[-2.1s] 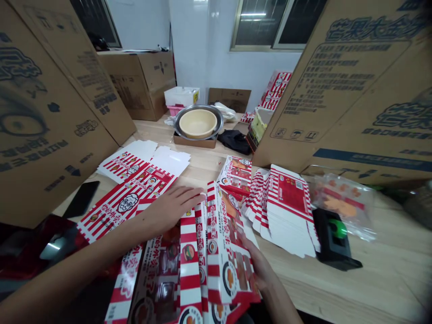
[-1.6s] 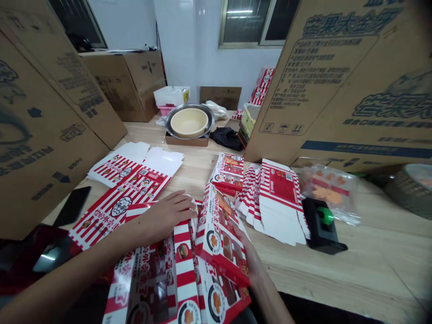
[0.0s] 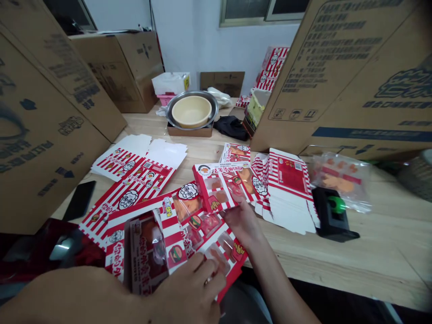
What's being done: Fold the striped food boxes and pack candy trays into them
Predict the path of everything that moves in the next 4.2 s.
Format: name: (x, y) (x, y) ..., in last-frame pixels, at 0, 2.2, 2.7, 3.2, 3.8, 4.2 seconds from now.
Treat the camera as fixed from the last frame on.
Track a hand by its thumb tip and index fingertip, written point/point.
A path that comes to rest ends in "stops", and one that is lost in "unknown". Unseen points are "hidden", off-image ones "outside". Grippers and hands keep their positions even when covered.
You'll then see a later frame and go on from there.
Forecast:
large red-and-white striped takeaway box: (128, 238) hidden (202, 254) (207, 259) (196, 263) (187, 268)
small striped windowed candy box: (226, 184) (242, 196) (240, 196) (229, 190) (252, 238) (230, 224)
stack of striped windowed candy boxes: (182, 238) hidden (161, 251) (171, 251) stops

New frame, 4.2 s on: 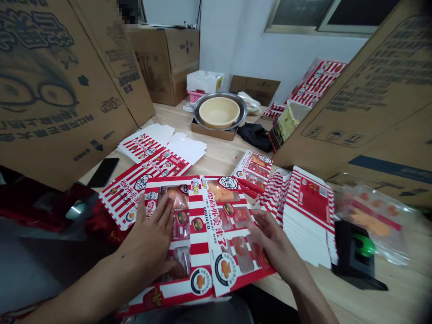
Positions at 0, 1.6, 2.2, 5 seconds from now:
large red-and-white striped takeaway box: (192, 261) (191, 244) (185, 245) (223, 227)
small striped windowed candy box: (236, 232) (229, 233) (223, 239) hidden
stack of striped windowed candy boxes: (177, 238) (180, 238) (167, 241) (221, 238)
left hand: (180, 261)/(177, 214) (193, 268)/(199, 223) (158, 243)/(162, 211) (169, 203)/(175, 195)
right hand: (251, 226)/(248, 208) (222, 280)/(232, 227) (234, 258)/(253, 216) (266, 178)/(260, 172)

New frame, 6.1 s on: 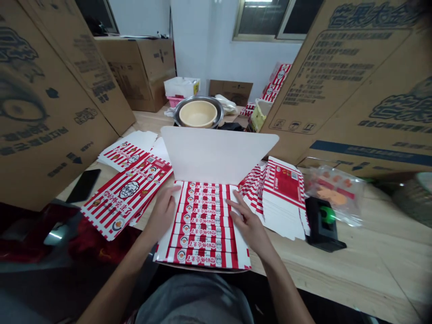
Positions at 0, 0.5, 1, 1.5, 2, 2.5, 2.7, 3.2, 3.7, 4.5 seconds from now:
large red-and-white striped takeaway box: (205, 216) (206, 230) (209, 235) (210, 231) (208, 231) (207, 220) (208, 220) (207, 209) (204, 204) (201, 199)
left hand: (178, 197)/(180, 182) (197, 195)/(201, 193) (182, 197)/(185, 186) (169, 258)/(178, 242) (165, 265)/(175, 252) (166, 245)/(169, 240) (169, 244)/(170, 238) (184, 237)/(180, 232) (203, 237)/(200, 232) (215, 235)/(217, 229)
right hand: (232, 211)/(225, 200) (234, 215)/(232, 198) (250, 290)/(244, 250) (246, 275)/(241, 258) (250, 287)/(251, 272) (247, 277)/(240, 264) (247, 276)/(243, 259) (246, 257)/(238, 247) (238, 246)/(230, 238) (237, 237)/(232, 228)

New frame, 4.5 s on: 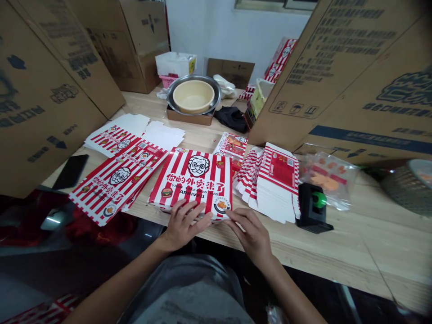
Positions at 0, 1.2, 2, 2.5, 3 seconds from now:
left hand: (208, 220)/(210, 214) (214, 216)/(217, 215) (188, 214)/(191, 213) stops
right hand: (229, 221)/(224, 213) (224, 221)/(214, 214) (284, 207)/(281, 200) (334, 226)/(329, 229) (328, 229)/(323, 236)

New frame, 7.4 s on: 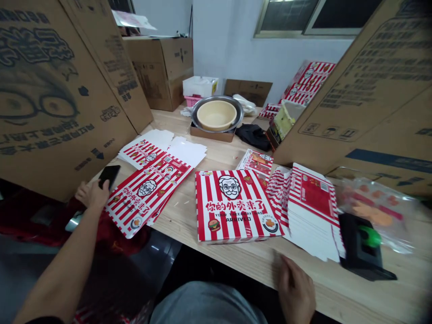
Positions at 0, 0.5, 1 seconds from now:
black smartphone: (108, 177) (113, 181) (120, 185)

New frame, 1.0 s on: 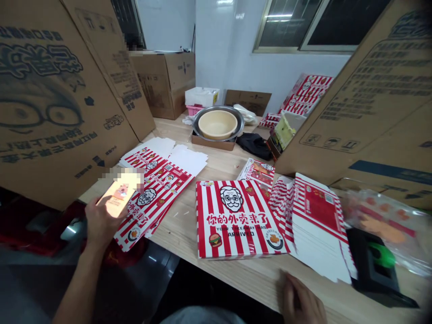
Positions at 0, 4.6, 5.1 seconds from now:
black smartphone: (119, 193) (109, 187) (109, 187)
left hand: (129, 205)/(113, 197) (146, 226)/(146, 210) (167, 202)/(168, 198)
right hand: (287, 285)/(287, 273) (225, 265)/(213, 258) (264, 269)/(257, 259)

